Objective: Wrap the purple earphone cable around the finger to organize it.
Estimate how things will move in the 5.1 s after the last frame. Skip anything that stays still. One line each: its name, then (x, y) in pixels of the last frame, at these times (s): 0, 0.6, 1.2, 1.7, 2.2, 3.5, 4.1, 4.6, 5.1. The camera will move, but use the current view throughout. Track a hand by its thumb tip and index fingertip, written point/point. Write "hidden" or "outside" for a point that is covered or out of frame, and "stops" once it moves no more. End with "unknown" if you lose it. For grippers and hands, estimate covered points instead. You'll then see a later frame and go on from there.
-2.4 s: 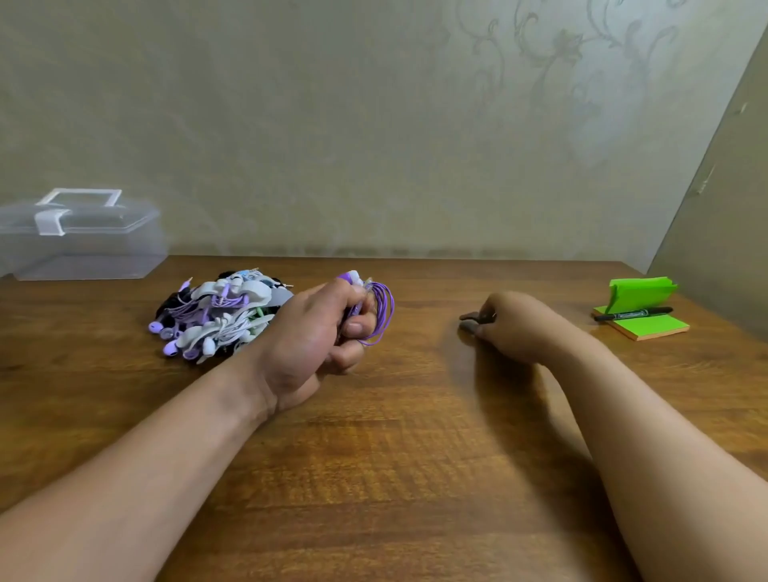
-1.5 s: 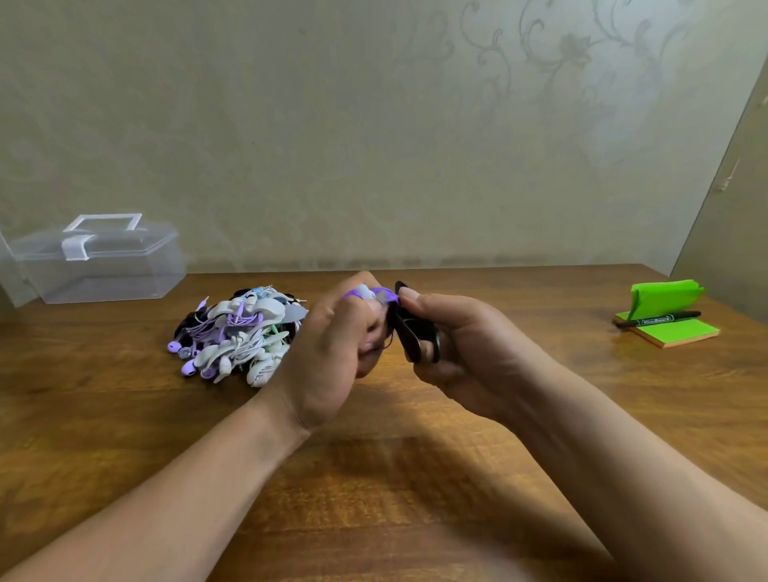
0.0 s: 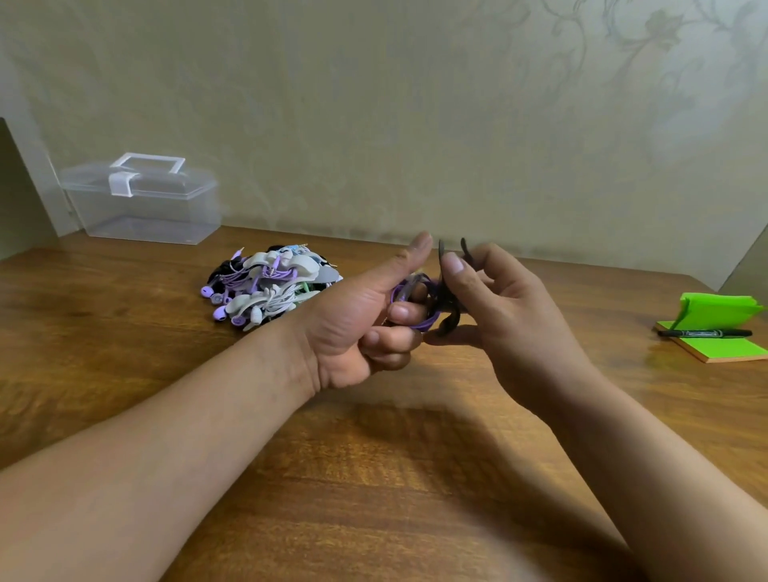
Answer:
coiled purple earphones: (416, 300) (407, 309) (418, 310) (414, 303) (430, 289) (422, 320) (427, 314) (431, 308) (443, 316)
black cable clip: (449, 295) (440, 312) (435, 316) (439, 322) (460, 279) (446, 327) (432, 332) (421, 329) (428, 330)
left hand: (427, 238)/(414, 294) (420, 267)/(414, 295) (423, 293)/(438, 318) (420, 277)/(431, 302) (430, 288)/(427, 294) (422, 305)/(455, 308) (448, 341)/(462, 325) (428, 306)/(446, 306) (438, 297)/(433, 301)
right hand: (451, 262)/(440, 279) (428, 286)/(438, 287) (438, 282)/(448, 300) (433, 282)/(442, 307) (444, 272)/(454, 269) (450, 310)/(460, 300) (438, 316)/(424, 279) (441, 298)/(424, 286) (447, 294)/(443, 295)

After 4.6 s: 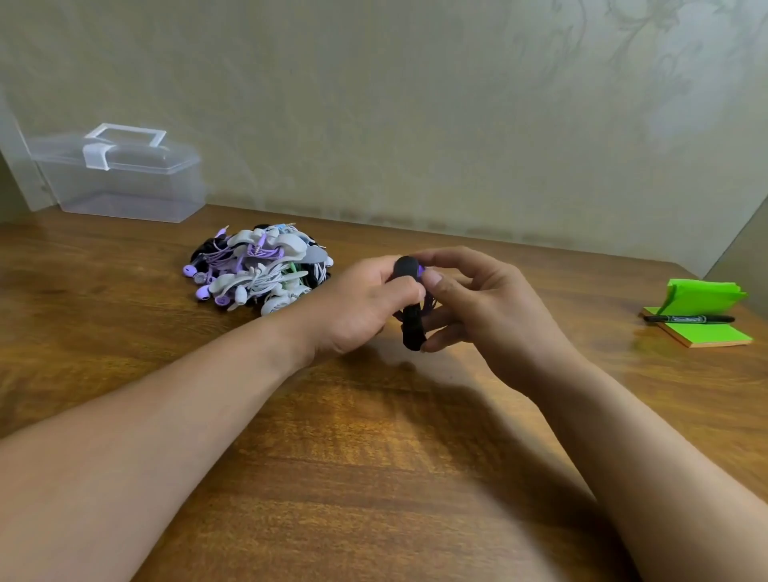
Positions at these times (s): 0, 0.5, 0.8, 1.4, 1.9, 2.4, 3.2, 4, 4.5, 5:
coiled purple earphones: (421, 288) (433, 297) (433, 273) (437, 292) (445, 312) (443, 308) (446, 296) (430, 271) (433, 272) (428, 284)
black cable clip: (410, 310) (418, 310) (421, 295) (426, 295) (427, 306) (424, 303) (431, 296) (413, 288) (417, 288) (412, 296)
left hand: (418, 286)/(436, 287) (429, 277)/(423, 281) (428, 264)/(430, 266) (409, 270)/(426, 274) (415, 271)/(416, 282) (420, 271)/(426, 277) (435, 277)/(427, 279) (419, 263)/(455, 272) (420, 278)/(446, 279) (422, 279)/(435, 292)
right hand: (431, 278)/(414, 266) (437, 274)/(433, 276) (431, 285)/(431, 262) (439, 280)/(447, 277) (439, 286)/(426, 257) (441, 282)/(452, 268) (446, 278)/(438, 249) (441, 271)/(443, 286) (444, 281)/(453, 285) (427, 285)/(427, 285)

